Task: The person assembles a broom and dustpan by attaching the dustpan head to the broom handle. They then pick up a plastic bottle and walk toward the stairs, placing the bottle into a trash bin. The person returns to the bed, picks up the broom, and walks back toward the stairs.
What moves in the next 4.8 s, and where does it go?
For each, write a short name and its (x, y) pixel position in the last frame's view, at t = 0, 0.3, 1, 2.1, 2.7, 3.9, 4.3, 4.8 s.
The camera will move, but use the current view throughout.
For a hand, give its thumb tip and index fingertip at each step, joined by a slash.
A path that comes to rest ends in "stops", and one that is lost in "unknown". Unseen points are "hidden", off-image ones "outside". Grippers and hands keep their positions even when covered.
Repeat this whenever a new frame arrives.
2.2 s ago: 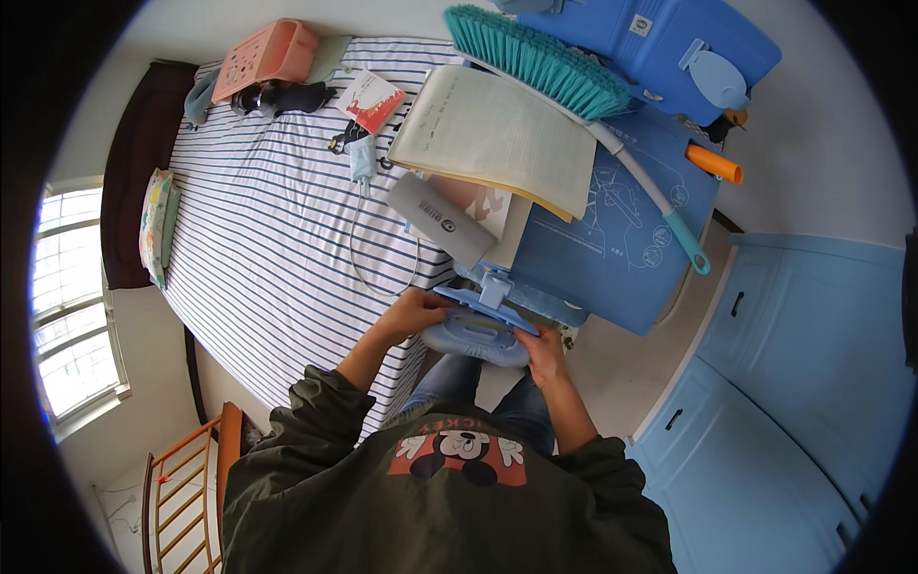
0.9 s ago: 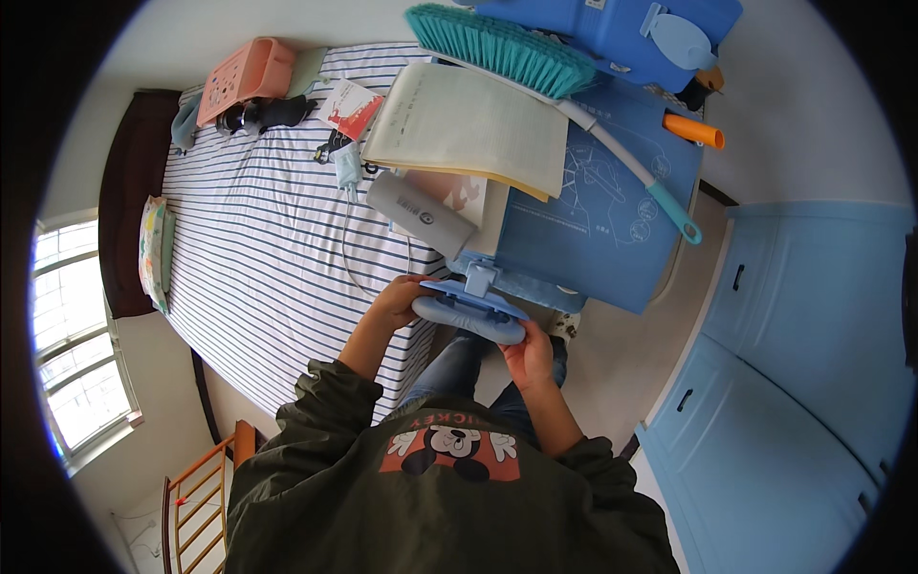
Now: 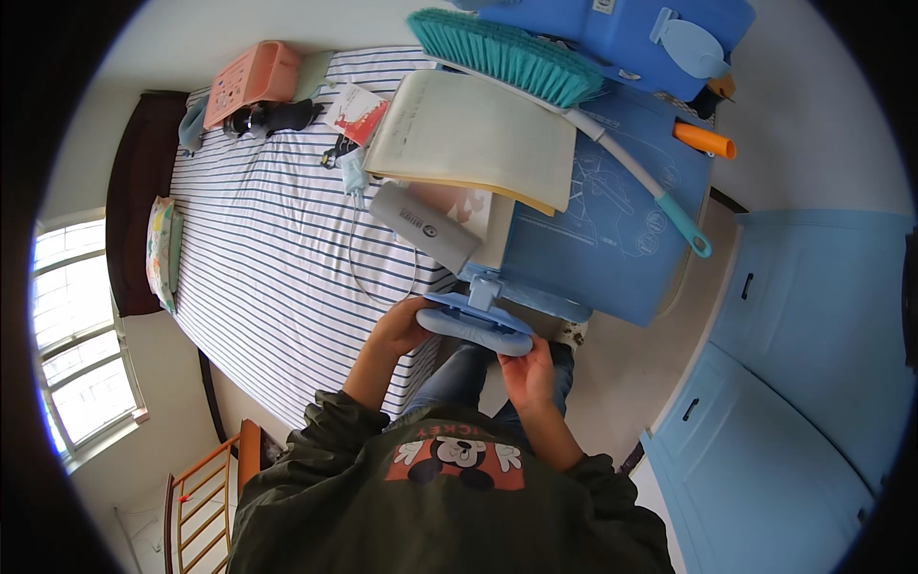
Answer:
left hand: (432, 296)/(446, 301) (427, 299)/(444, 302) (423, 298)/(441, 299) (442, 317)/(440, 296) (448, 335)/(445, 297) (451, 321)/(458, 292) (452, 318)/(460, 293) (431, 300)/(426, 273)
right hand: (535, 333)/(518, 323) (535, 334)/(518, 323) (537, 336)/(523, 327) (523, 348)/(517, 327) (501, 345)/(521, 313) (522, 338)/(524, 317) (528, 337)/(537, 321) (614, 260)/(631, 220)

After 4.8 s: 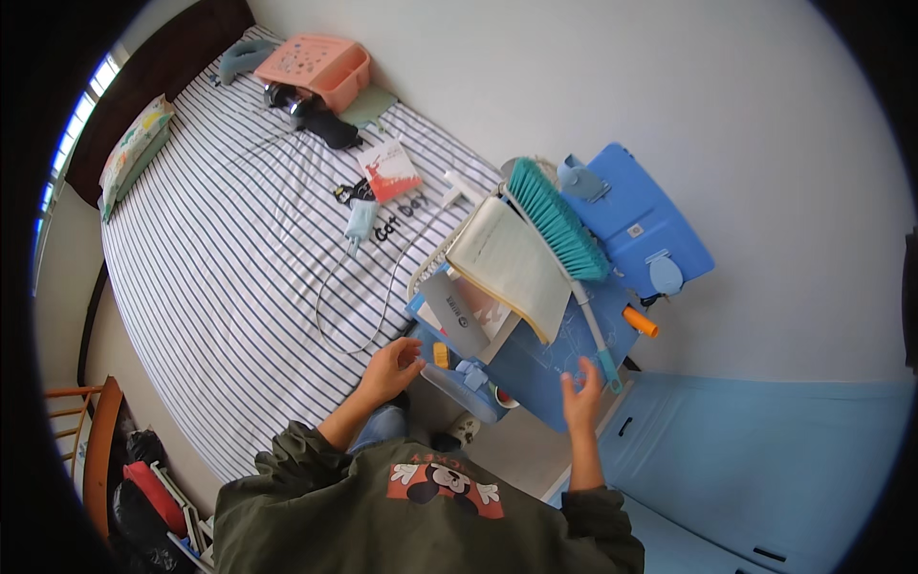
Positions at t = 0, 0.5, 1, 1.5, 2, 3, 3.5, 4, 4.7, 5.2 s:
teal-bristled hand broom: (568, 253) (563, 243) (582, 278) (556, 313) (378, 474) (376, 517) (370, 510) (362, 552) outside outside
clear plastic bottle: hidden hidden hidden hidden hidden (461, 356) (435, 388) (390, 489) (312, 541) (217, 534)
left hand: (426, 368)/(426, 346) (504, 312)/(502, 312) (490, 322)/(482, 316) (415, 476)/(417, 470) (457, 515)/(457, 492) (421, 518)/(431, 517) (418, 515)/(426, 515) (413, 538)/(424, 539) outside outside
right hand: (559, 382)/(580, 360) (597, 351)/(606, 340) (631, 384)/(640, 380) (603, 420)/(608, 417) (496, 512)/(498, 507) (466, 387)/(465, 369) (441, 395)/(445, 388) (415, 468)/(414, 470) (315, 531)/(316, 523) (219, 529)/(218, 520)

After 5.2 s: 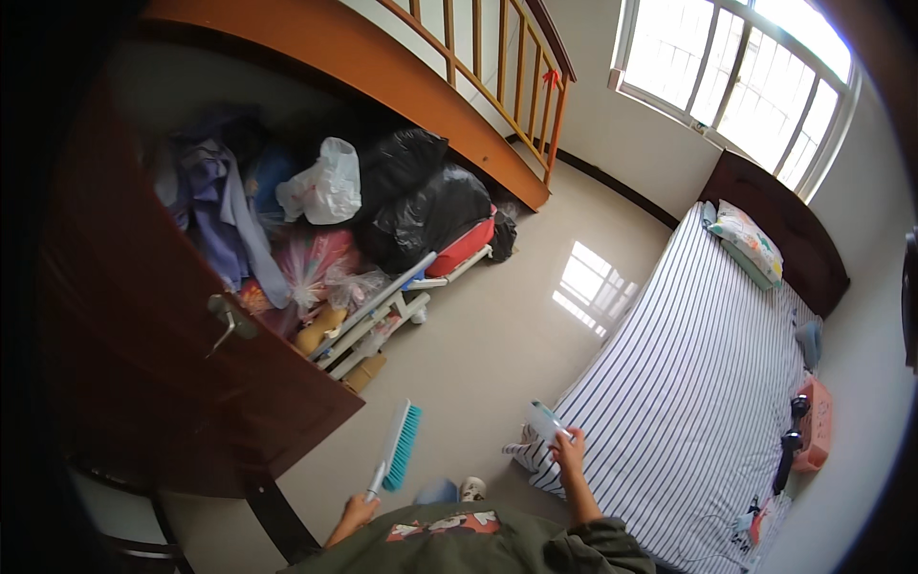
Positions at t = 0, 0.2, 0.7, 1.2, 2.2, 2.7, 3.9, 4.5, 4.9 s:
teal-bristled hand broom: (396, 456) (399, 406) (487, 269) (534, 206) (571, 155) (564, 143) (546, 135) (594, 137) (638, 162)
clear plastic bottle: (546, 423) (533, 354) (616, 355) (628, 210) (615, 130) (537, 101) (472, 128) (472, 128) hidden
left hand: (377, 501)/(371, 507) (382, 445)/(376, 453) (466, 291)/(460, 295) (521, 222)/(514, 228) (576, 160)/(573, 165) (576, 148)/(573, 157) (567, 119)/(571, 124) (606, 127)/(610, 131) (635, 154)/(636, 157)
right hand: (556, 431)/(563, 430) (542, 366)/(551, 366) (628, 368)/(619, 371) (638, 219)/(636, 224) (622, 132)/(624, 134) (545, 100)/(545, 103) (486, 139)/(473, 136) (540, 142)/(538, 144) (579, 159)/(576, 162)

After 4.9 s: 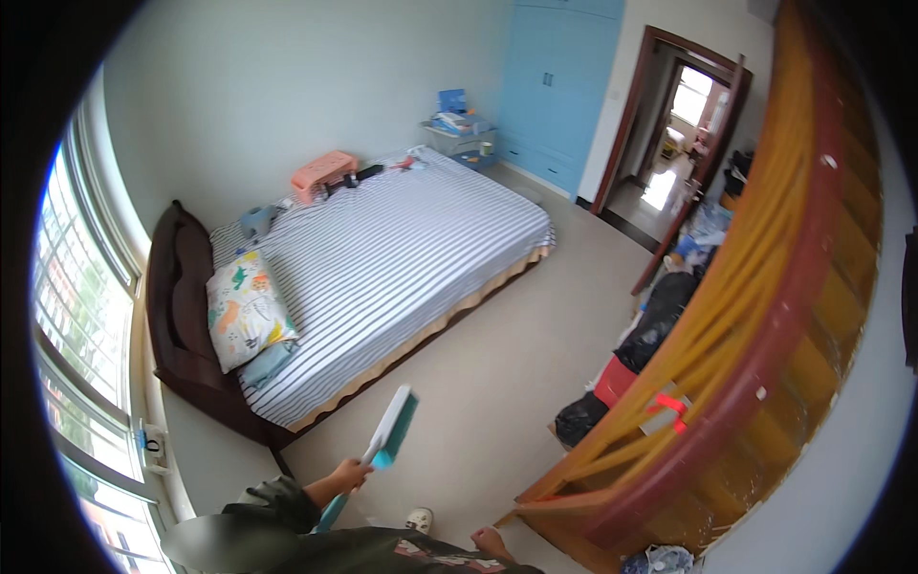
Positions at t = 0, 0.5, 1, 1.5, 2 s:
teal-bristled hand broom: (384, 439) (456, 253) (481, 208) (572, 201) (586, 206)
left hand: (374, 468)/(369, 473) (445, 309)/(442, 311) (504, 247)/(500, 250) (584, 219)/(582, 222) (586, 214)/(584, 218)
right hand: (470, 536)/(474, 538) (431, 419)/(434, 403) (516, 300)/(511, 307) (577, 271)/(583, 275) (609, 247)/(613, 251)

